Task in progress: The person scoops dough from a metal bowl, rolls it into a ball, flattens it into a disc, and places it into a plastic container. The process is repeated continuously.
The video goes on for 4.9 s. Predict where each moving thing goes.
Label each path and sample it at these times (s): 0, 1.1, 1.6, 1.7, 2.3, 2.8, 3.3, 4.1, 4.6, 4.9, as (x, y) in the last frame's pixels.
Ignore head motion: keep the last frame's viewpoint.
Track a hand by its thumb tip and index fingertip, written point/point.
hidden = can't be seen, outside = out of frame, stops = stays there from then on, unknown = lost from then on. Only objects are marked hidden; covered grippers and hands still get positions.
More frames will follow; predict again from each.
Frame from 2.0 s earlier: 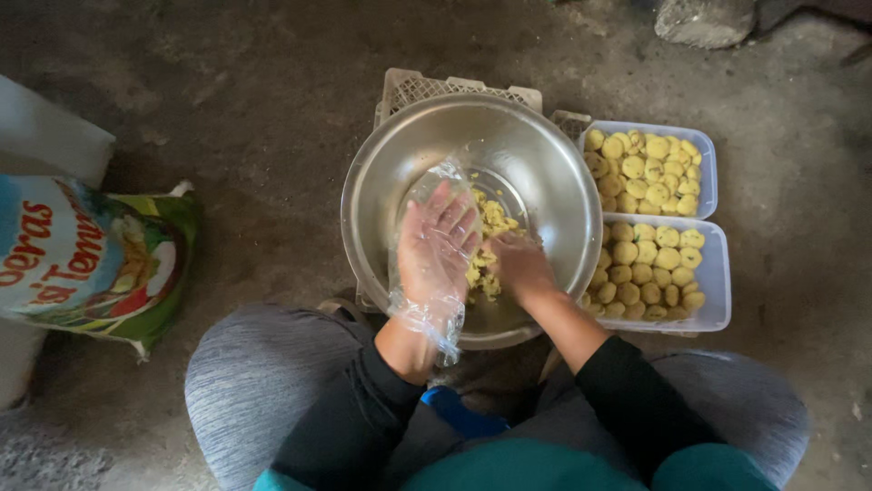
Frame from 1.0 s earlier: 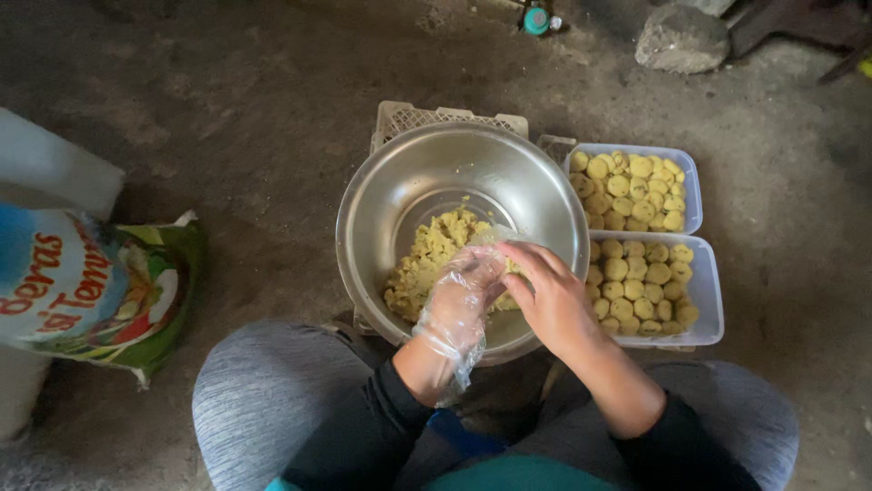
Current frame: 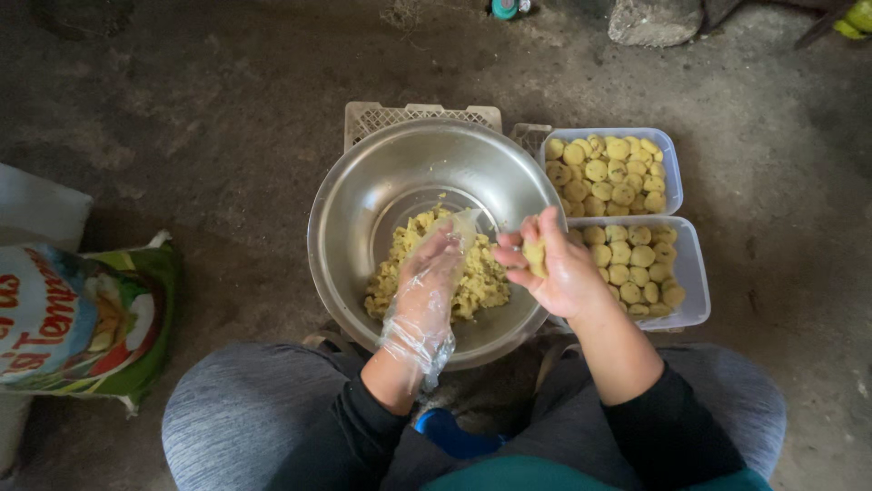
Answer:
small yellow dough piece: (535, 255) (546, 255) hidden hidden hidden (464, 311) (446, 299) hidden hidden hidden
left hand: (450, 253)/(446, 227) (445, 247)/(467, 238) (447, 255)/(485, 243) (417, 269)/(445, 234) (506, 283)/(516, 252) (457, 287)/(459, 224) (387, 226)/(427, 194) (380, 230)/(405, 204) (376, 229)/(399, 199) (424, 245)/(435, 224)
right hand: (556, 204)/(528, 235) (575, 204)/(545, 247) (436, 266)/(428, 208) (414, 292)/(416, 220) (443, 268)/(420, 227) (452, 317)/(432, 257) (445, 317)/(446, 281) (585, 228)/(588, 222) (484, 296)/(465, 250) (487, 259)/(481, 247)

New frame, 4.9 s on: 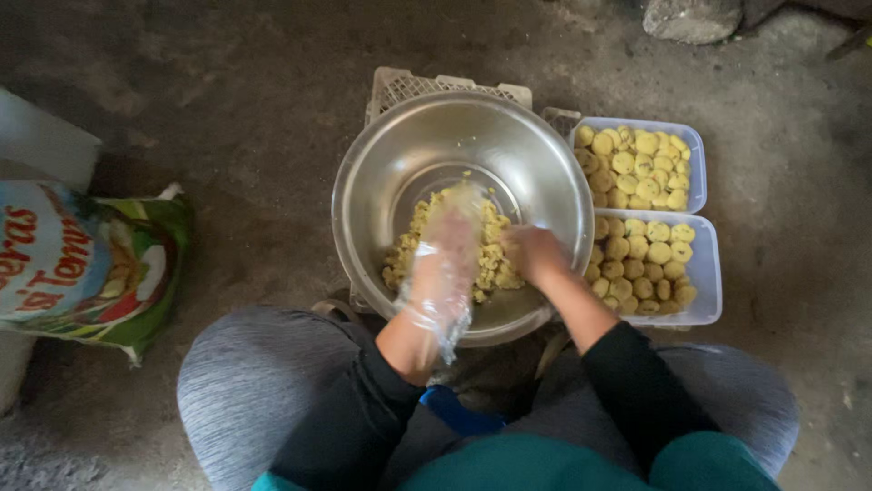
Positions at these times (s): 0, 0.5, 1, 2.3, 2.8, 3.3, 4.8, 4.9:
small yellow dough piece: (511, 248) (522, 256) (509, 258) (565, 233) (581, 241) (561, 224) hidden (497, 293)
left hand: (451, 223)/(462, 203) (507, 244)/(512, 231) (505, 233)/(518, 244) (499, 261)/(511, 236) (489, 253)/(480, 201) (474, 233)/(476, 200) (428, 311)/(433, 235) (470, 228)/(521, 215)
right hand: (505, 244)/(500, 231) (523, 255)/(514, 225) (509, 262)/(504, 229) (573, 204)/(559, 211) (625, 184)/(587, 231) (580, 205)/(556, 202) (460, 339)/(437, 263) (558, 287)/(480, 218)

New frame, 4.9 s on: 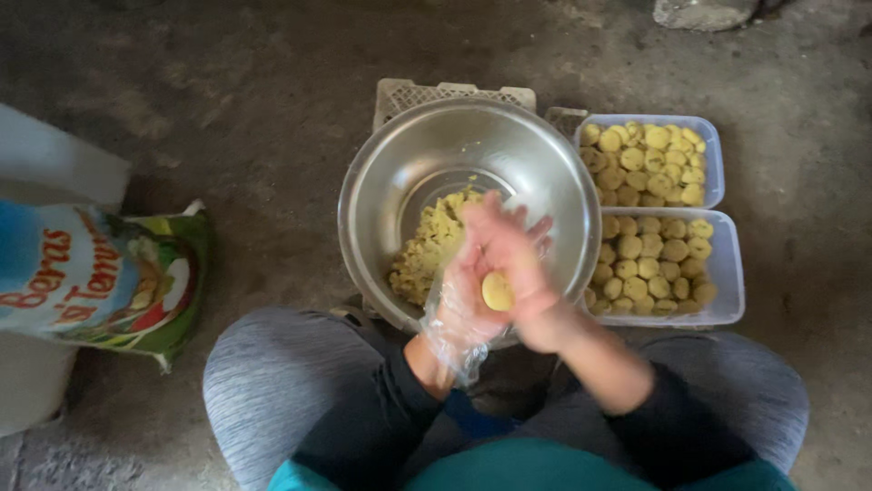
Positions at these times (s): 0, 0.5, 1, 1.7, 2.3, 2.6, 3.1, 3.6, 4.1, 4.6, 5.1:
small yellow dough piece: (497, 291) (469, 286) hidden hidden hidden hidden hidden hidden hidden hidden hidden
small yellow dough piece: hidden hidden hidden hidden (522, 249) (529, 246) (521, 242) (562, 240) (560, 237) (557, 233) hidden
left hand: (471, 227)/(523, 213) (428, 209)/(471, 185) (430, 212)/(462, 200) (422, 213)/(457, 198) (499, 236)/(504, 236) (506, 247)/(507, 229) (503, 260)/(511, 248) (489, 259)/(489, 224) (466, 227)/(477, 206) (450, 219)/(481, 205) (479, 229)/(512, 219)
right hand: (552, 281)/(475, 217) (469, 301)/(461, 274) (612, 241)/(622, 228) (522, 278)/(528, 247) (536, 249)/(527, 236) (515, 263)/(518, 229) (523, 254)/(517, 227) (562, 207)/(538, 220) (605, 184)/(584, 239) (567, 207)/(542, 203) (475, 276)/(476, 233)

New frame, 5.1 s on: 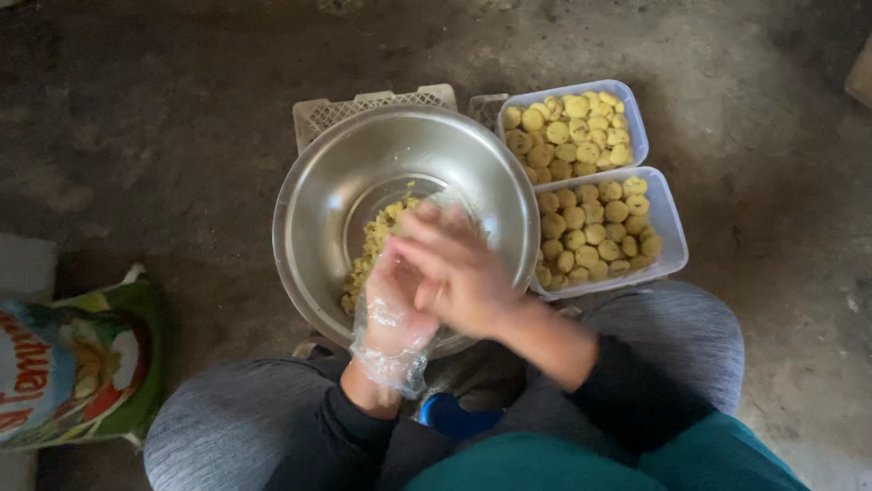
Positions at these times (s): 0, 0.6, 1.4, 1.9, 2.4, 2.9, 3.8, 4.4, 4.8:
small yellow dough piece: hidden hidden (418, 302) (431, 299) (559, 200) hidden hidden hidden hidden
small yellow dough piece: hidden hidden hidden hidden hidden hidden (463, 260) (460, 261) (495, 241)
left hand: (403, 246)/(439, 227) (382, 283)/(403, 229) (364, 252)/(420, 213) (373, 237)/(408, 202) (374, 228)/(406, 201) (343, 230)/(377, 196) (439, 247)/(443, 238) (444, 256)/(438, 242) (431, 259)/(429, 240)
right hand: (405, 296)/(401, 251) (419, 286)/(389, 247) (423, 295)/(413, 256) (429, 321)/(427, 287) (554, 203)/(558, 190) (542, 178)/(548, 172) (468, 248)/(454, 241) (457, 272)/(446, 239) (509, 215)/(471, 215)

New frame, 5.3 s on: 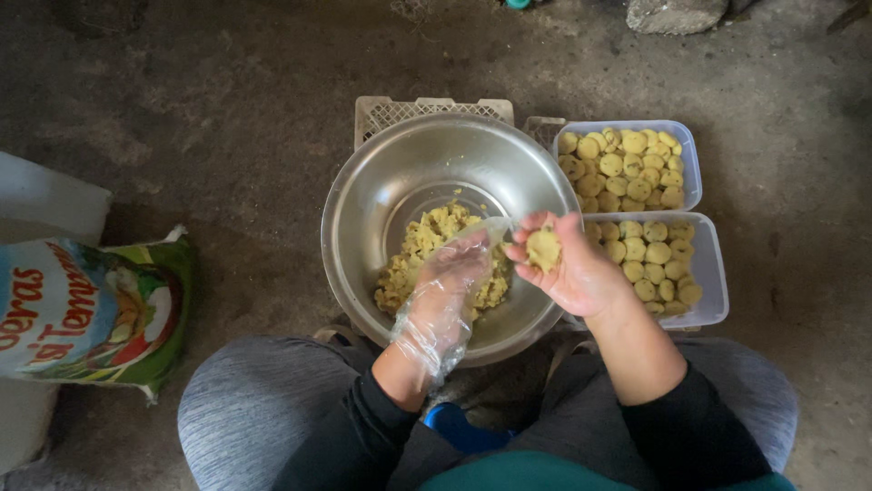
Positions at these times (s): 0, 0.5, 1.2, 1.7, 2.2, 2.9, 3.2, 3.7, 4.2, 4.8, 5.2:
small yellow dough piece: (544, 248) (520, 258) (545, 243) (551, 242) hidden hidden hidden hidden (462, 295) hidden hidden
left hand: (479, 266)/(481, 237) (493, 262)/(503, 252) (475, 253)/(480, 236) (465, 250)/(464, 225) (447, 230)/(488, 220) (460, 257)/(491, 229) (457, 267)/(479, 233) (456, 266)/(476, 219) (408, 219)/(456, 184) (412, 223)/(419, 195) (401, 223)/(404, 195)
right hand: (571, 211)/(533, 228) (550, 227)/(512, 244) (535, 242)/(524, 238) (588, 196)/(551, 229) (486, 271)/(484, 254) (450, 266)/(444, 213) (443, 295)/(425, 237) (465, 322)/(427, 263) (462, 308)/(464, 278) (594, 237)/(599, 225) (599, 215)/(603, 211)

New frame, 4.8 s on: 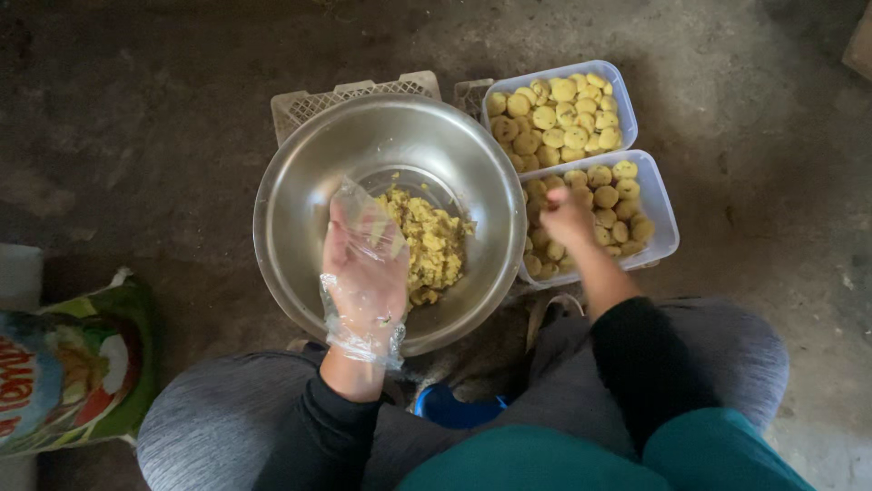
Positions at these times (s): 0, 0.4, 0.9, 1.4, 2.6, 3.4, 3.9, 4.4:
small yellow dough piece: hidden hidden hidden (430, 247) (489, 223) (441, 246) (489, 231) (474, 233)
left hand: (333, 227)/(342, 195) (321, 229)/(328, 198) (320, 228)/(327, 195) (398, 242)/(410, 226) (419, 275)/(410, 255) (426, 253)/(422, 239) (428, 256)/(419, 235) (441, 254)/(439, 236)
right hand: (542, 201)/(545, 188) (541, 179)/(544, 173) (420, 288)/(419, 269) (434, 244)/(421, 223) (483, 185)/(463, 209) (444, 234)/(422, 236) (491, 192)/(480, 219) (481, 206)/(457, 213)

